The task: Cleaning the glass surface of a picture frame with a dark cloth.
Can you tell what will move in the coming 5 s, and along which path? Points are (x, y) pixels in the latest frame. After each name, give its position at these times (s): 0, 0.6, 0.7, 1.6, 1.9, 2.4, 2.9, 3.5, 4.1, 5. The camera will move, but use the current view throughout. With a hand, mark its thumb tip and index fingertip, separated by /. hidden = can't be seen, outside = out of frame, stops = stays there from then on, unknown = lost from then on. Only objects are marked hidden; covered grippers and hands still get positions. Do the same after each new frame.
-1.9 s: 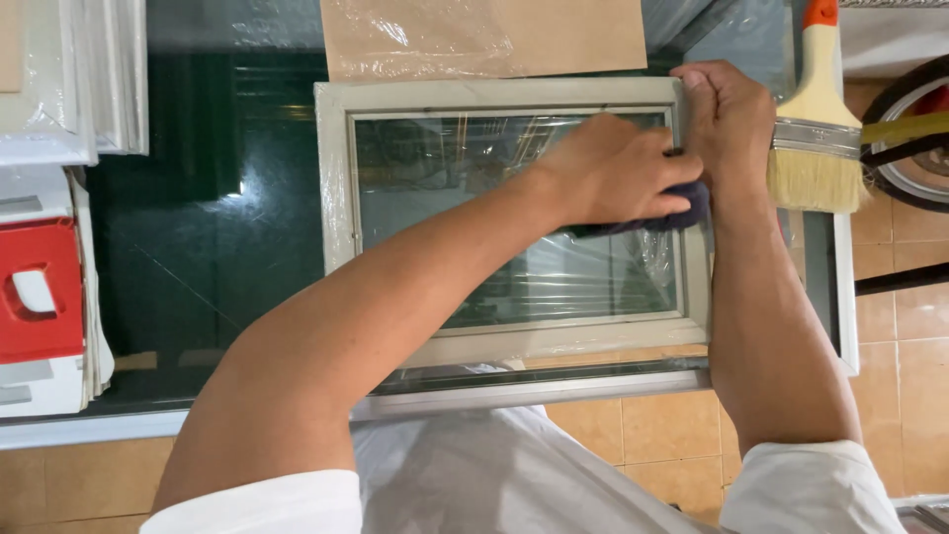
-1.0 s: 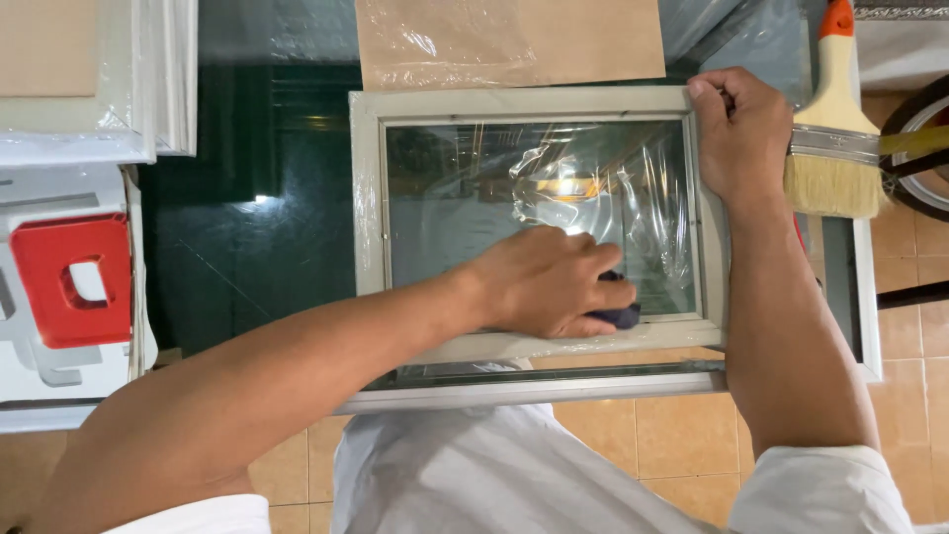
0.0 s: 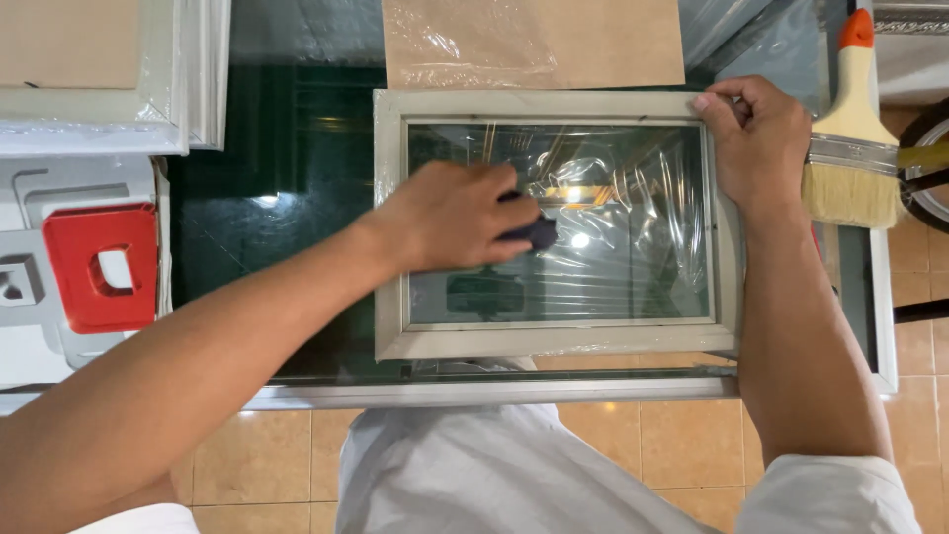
dark navy cloth: (528, 227) (504, 246) (509, 286) (672, 290) (483, 258) (705, 204) (427, 145) hidden hidden (693, 203)
left hand: (524, 239)/(524, 208) (501, 264)/(499, 229) (503, 304)/(499, 271) (655, 301)/(664, 271) (472, 274)/(474, 243) (698, 205)/(699, 173) (427, 150)/(389, 145) (655, 142)/(652, 145) (693, 263)/(701, 248) (537, 130)/(510, 72)
right hand: (703, 103)/(712, 99) (702, 106)/(713, 101) (703, 106)/(715, 97) (700, 109)/(713, 103) (697, 110)/(710, 104) (709, 110)/(713, 106) (709, 106)/(712, 103) (721, 109)/(713, 103) (728, 106)/(718, 102) (714, 181)/(701, 146)

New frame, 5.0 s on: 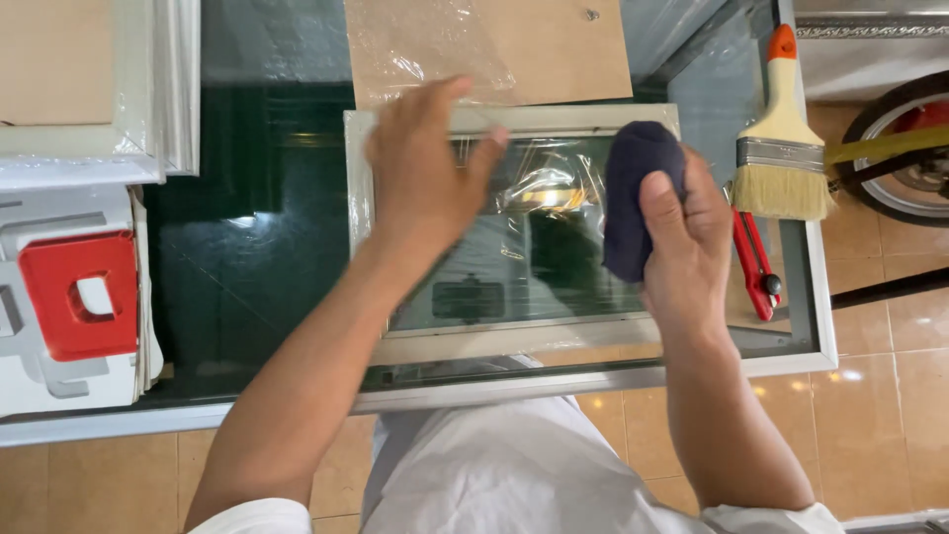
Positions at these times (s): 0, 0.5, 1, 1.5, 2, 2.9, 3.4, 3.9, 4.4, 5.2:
dark navy cloth: (641, 200) (550, 169) (397, 225) (636, 260) (399, 257) (436, 247) (500, 193) (454, 174) (634, 187) (413, 294)
left hand: (497, 138)/(467, 84) (369, 126)/(359, 125) (362, 129)/(360, 130) (370, 128)/(361, 130) (360, 127)/(355, 126) (358, 123)/(355, 126) (360, 122)/(357, 129) (360, 120)/(356, 126) (382, 127)/(355, 129) (378, 124)/(353, 127)
right hand: (656, 179)/(646, 147) (546, 183)/(561, 150) (423, 246)/(388, 221) (635, 262)/(633, 218) (404, 291)/(394, 243) (435, 244)/(429, 207) (497, 210)/(510, 174) (465, 191)/(458, 156) (635, 184)/(636, 156) (431, 310)/(400, 301)

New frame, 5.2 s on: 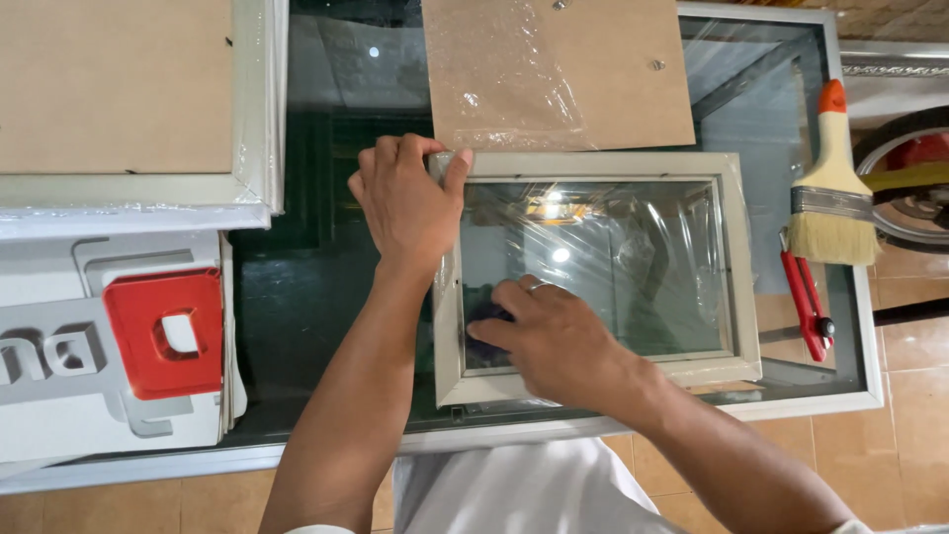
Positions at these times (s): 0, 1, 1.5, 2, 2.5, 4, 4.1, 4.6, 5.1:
dark navy cloth: (491, 325) (551, 230) (554, 221) (478, 200) (480, 204) (713, 219) (710, 219) (696, 325) (541, 273)
right hand: (508, 341)/(479, 331) (553, 251)/(557, 215) (555, 241)/(566, 202) (480, 221)/(471, 188) (481, 226)/(471, 191) (717, 209)/(719, 189) (713, 217)/(719, 193) (712, 353)/(688, 322) (545, 300)/(535, 261)

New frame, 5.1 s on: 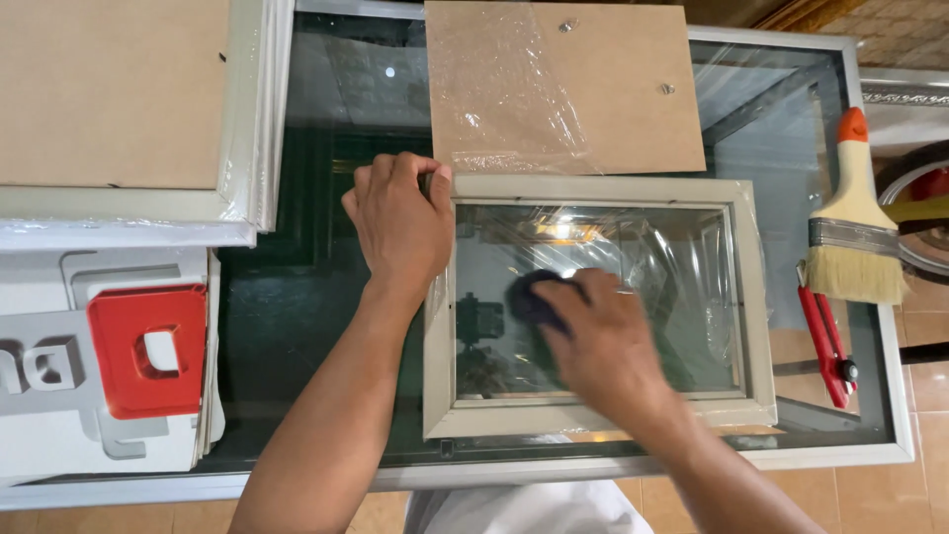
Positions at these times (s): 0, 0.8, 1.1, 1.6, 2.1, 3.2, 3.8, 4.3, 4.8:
dark navy cloth: (540, 300) (552, 252) (714, 231) (477, 222) (726, 240) (517, 373) (545, 302) (657, 225) (676, 238)
right hand: (544, 328)/(534, 287) (559, 280)/(559, 237) (712, 246)/(737, 217) (482, 242)/(466, 211) (724, 250)/(729, 218) (532, 400)/(492, 368) (539, 329)/(530, 279) (657, 246)/(654, 206) (679, 261)/(664, 225)

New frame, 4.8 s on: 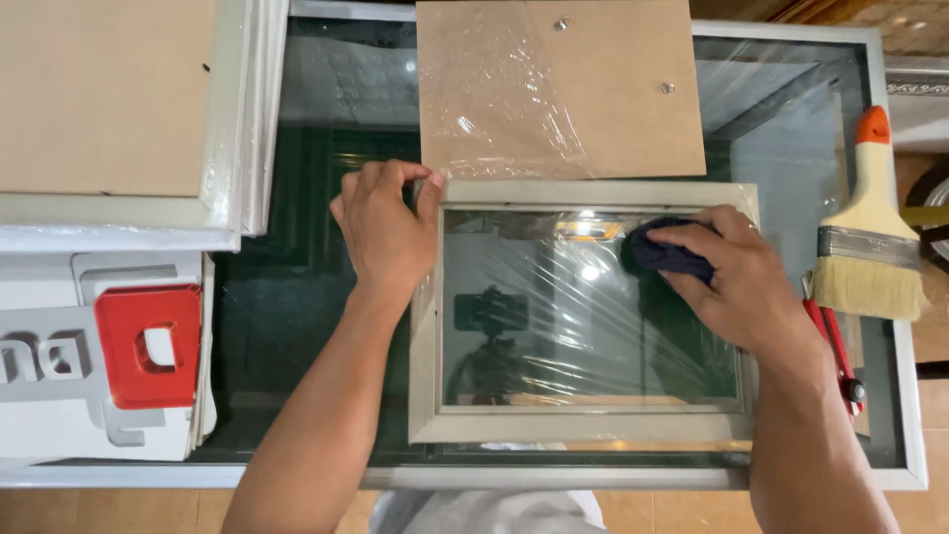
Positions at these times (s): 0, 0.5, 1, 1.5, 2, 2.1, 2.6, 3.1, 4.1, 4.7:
dark navy cloth: (669, 251) (670, 255) (663, 302) (456, 320) (657, 273) (548, 266) (703, 248) (456, 222) (603, 334) (682, 280)
right hand: (671, 275)/(656, 237) (661, 276)/(652, 240) (666, 331)/(649, 294) (461, 344)/(444, 306) (650, 291)/(677, 260) (544, 297)/(559, 245) (702, 267)/(728, 247) (466, 244)/(451, 213) (610, 365)/(602, 318) (672, 305)/(691, 263)

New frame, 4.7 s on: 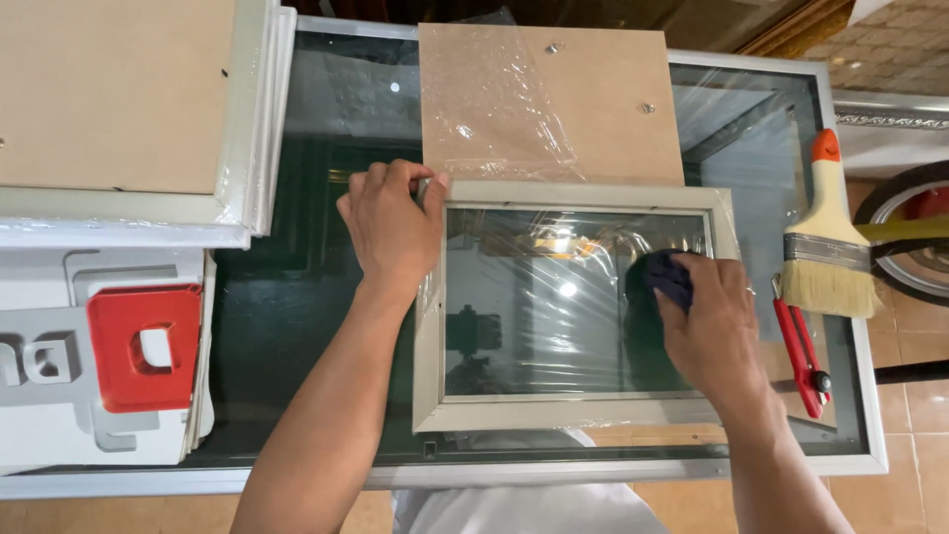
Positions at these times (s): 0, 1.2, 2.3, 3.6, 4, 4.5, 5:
dark navy cloth: (667, 277) (676, 248) (558, 268) (653, 247) (460, 218) (512, 355) (570, 326)
right hand: (659, 301)/(675, 261) (671, 268)/(679, 231) (563, 292)/(554, 250) (644, 266)/(667, 234) (467, 241)/(454, 210) (528, 385)/(496, 347) (586, 355)/(558, 309)

